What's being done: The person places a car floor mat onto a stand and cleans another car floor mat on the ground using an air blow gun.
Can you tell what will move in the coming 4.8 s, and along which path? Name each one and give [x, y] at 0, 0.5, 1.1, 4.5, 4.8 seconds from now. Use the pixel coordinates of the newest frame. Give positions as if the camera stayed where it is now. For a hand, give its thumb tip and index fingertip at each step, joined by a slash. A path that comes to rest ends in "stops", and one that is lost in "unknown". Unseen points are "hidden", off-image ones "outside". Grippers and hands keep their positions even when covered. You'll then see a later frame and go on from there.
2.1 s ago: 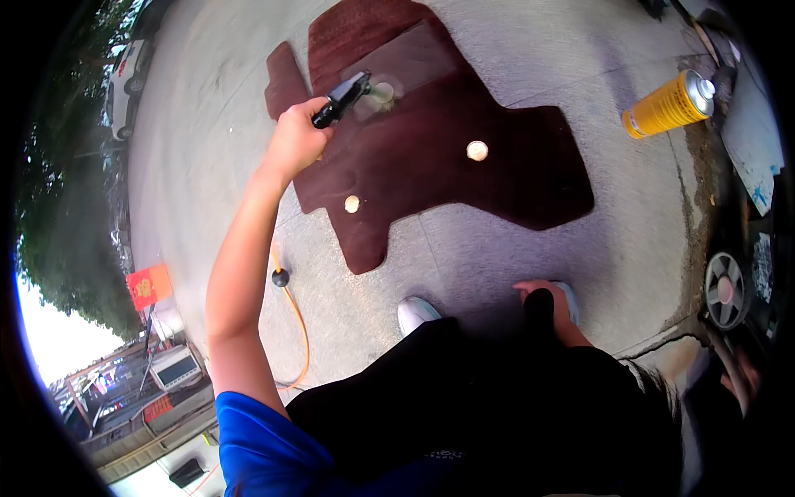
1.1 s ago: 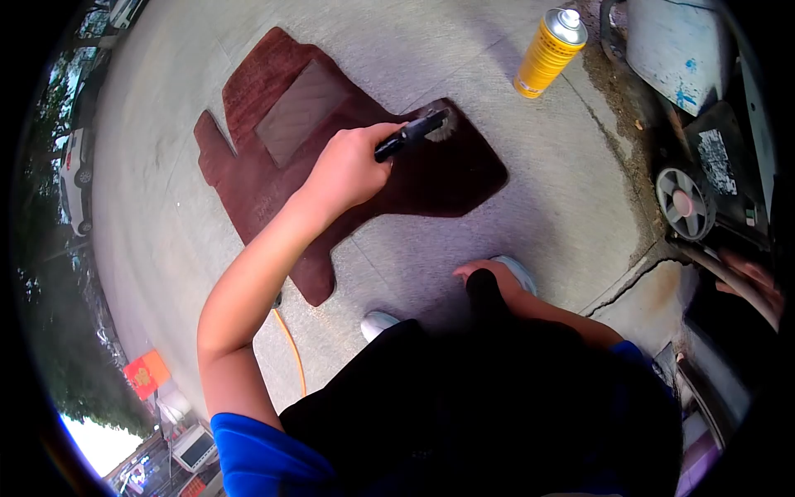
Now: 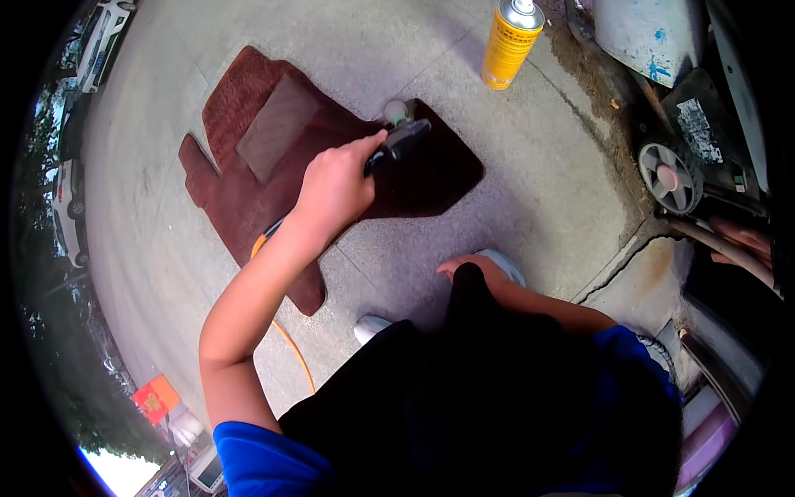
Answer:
black air blow gun with green cone nozzle: [400, 140] [404, 198] [341, 158] [287, 197] [314, 208]
left hand: [363, 168]/[386, 131] [368, 218]/[400, 182] [309, 191]/[328, 151] [272, 225]/[276, 210] [290, 242]/[304, 212]

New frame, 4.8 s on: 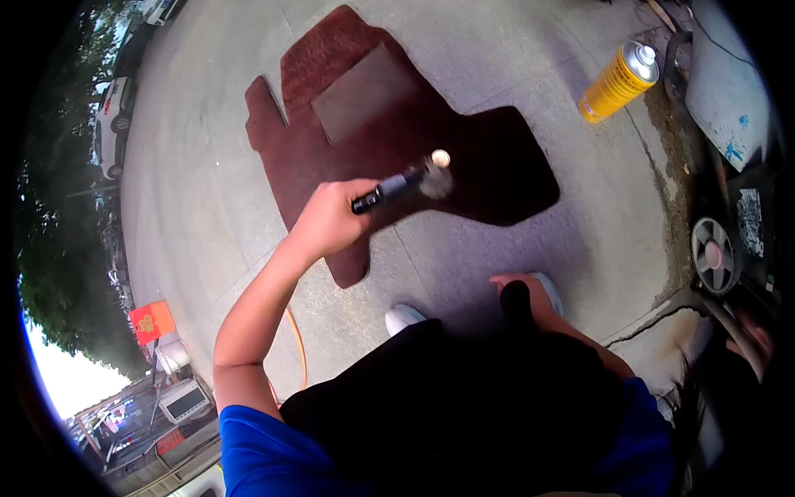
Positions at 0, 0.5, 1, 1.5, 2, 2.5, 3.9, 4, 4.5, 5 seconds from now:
black air blow gun with green cone nozzle: [397, 186] [384, 202] [351, 186] [362, 179] [347, 183] [333, 197] [392, 214] [393, 215] [391, 219] [386, 212]
left hand: [362, 214]/[385, 187] [353, 224]/[379, 197] [330, 206]/[332, 194] [334, 204]/[346, 187] [330, 219]/[343, 183] [318, 225]/[324, 194] [384, 270]/[394, 225] stops
right hand: [503, 283]/[493, 277] [501, 286]/[493, 279] [502, 286]/[492, 278] [504, 284]/[492, 279] [497, 268]/[489, 268] [501, 247]/[495, 242] [416, 219]/[391, 191] [341, 159]/[304, 108] [188, 212]/[84, 151] [339, 343]/[266, 379]

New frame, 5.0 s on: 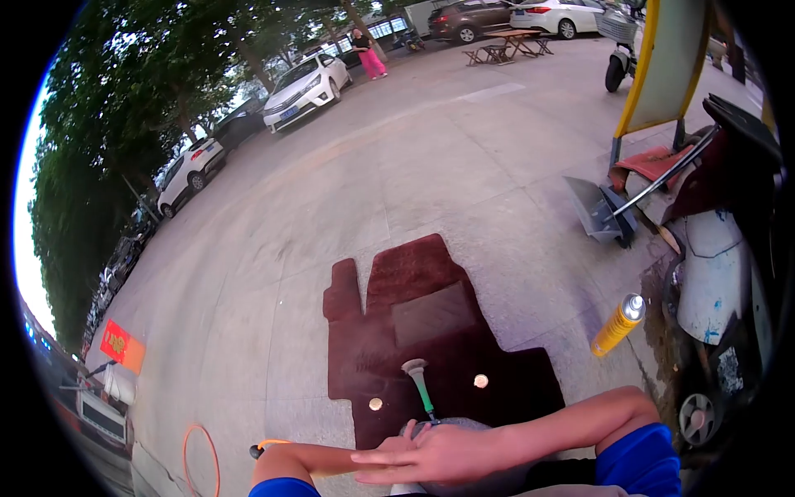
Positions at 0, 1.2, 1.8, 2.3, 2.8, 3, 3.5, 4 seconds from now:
black air blow gun with green cone nozzle: [429, 408] [429, 410] [429, 413] [422, 408] [432, 395] [449, 407] [446, 409] [442, 409]
left hand: [408, 449]/[428, 421] [411, 450]/[423, 416] [410, 445]/[423, 419] [398, 442]/[412, 409] [421, 413]/[424, 389] [431, 427]/[440, 401] [430, 428]/[441, 404] [430, 427]/[439, 398]
right hand: [418, 463]/[358, 471] [445, 429]/[406, 447] [465, 454]/[445, 458] [470, 479]/[444, 476] [472, 482]/[427, 484] [472, 473]/[429, 471] [453, 471]/[434, 469] [451, 430]/[423, 441]

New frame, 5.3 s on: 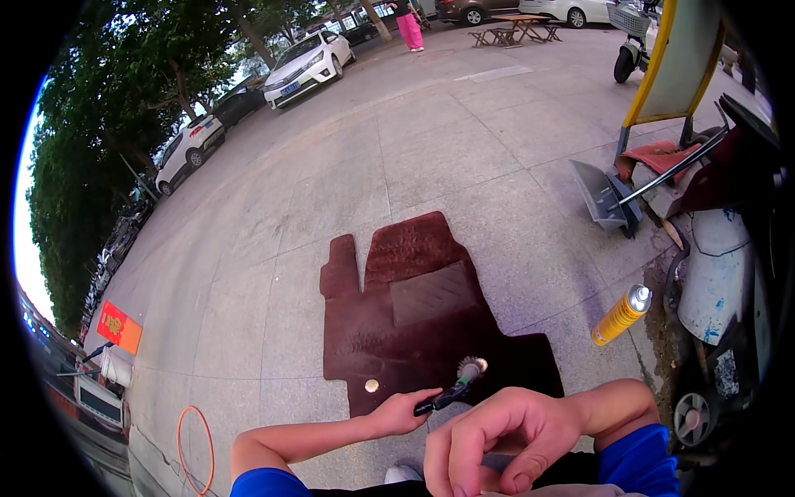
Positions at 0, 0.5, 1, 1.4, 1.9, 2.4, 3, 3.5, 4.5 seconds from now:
black air blow gun with green cone nozzle: [453, 391] [462, 380] [461, 380] [461, 380] [466, 374] [455, 391] [454, 394] [452, 393] [420, 409]
right hand: [518, 489]/[464, 491] [541, 478]/[478, 482] [515, 490]/[456, 490] [504, 488]/[454, 487] [558, 474]/[469, 479] outside outside outside [555, 468]/[453, 466]

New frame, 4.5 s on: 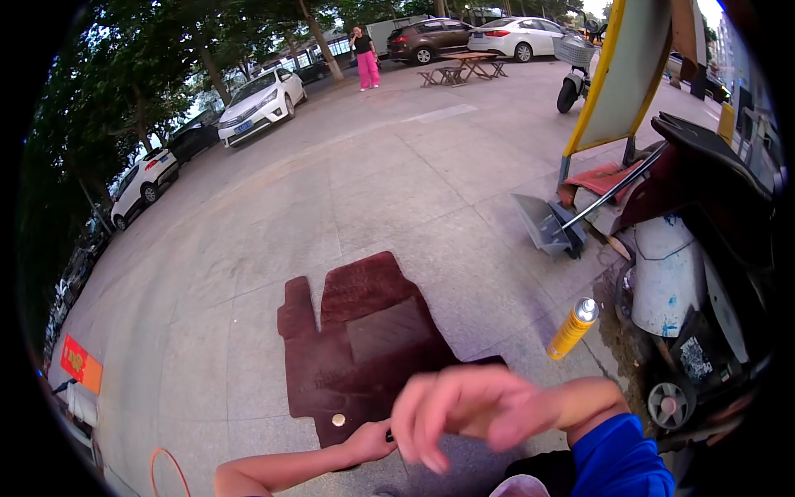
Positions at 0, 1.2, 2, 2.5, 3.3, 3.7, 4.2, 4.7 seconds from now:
black air blow gun with green cone nozzle: [390, 435] [418, 415] [432, 395] [427, 403] [405, 422] [394, 431] hidden hidden
right hand: [512, 432]/[428, 446] [640, 150]/[646, 126] [516, 477]/[454, 487] [524, 467]/[490, 472] [533, 440]/[512, 450] [573, 431]/[547, 444] [529, 464]/[507, 474] [527, 470]/[499, 475]

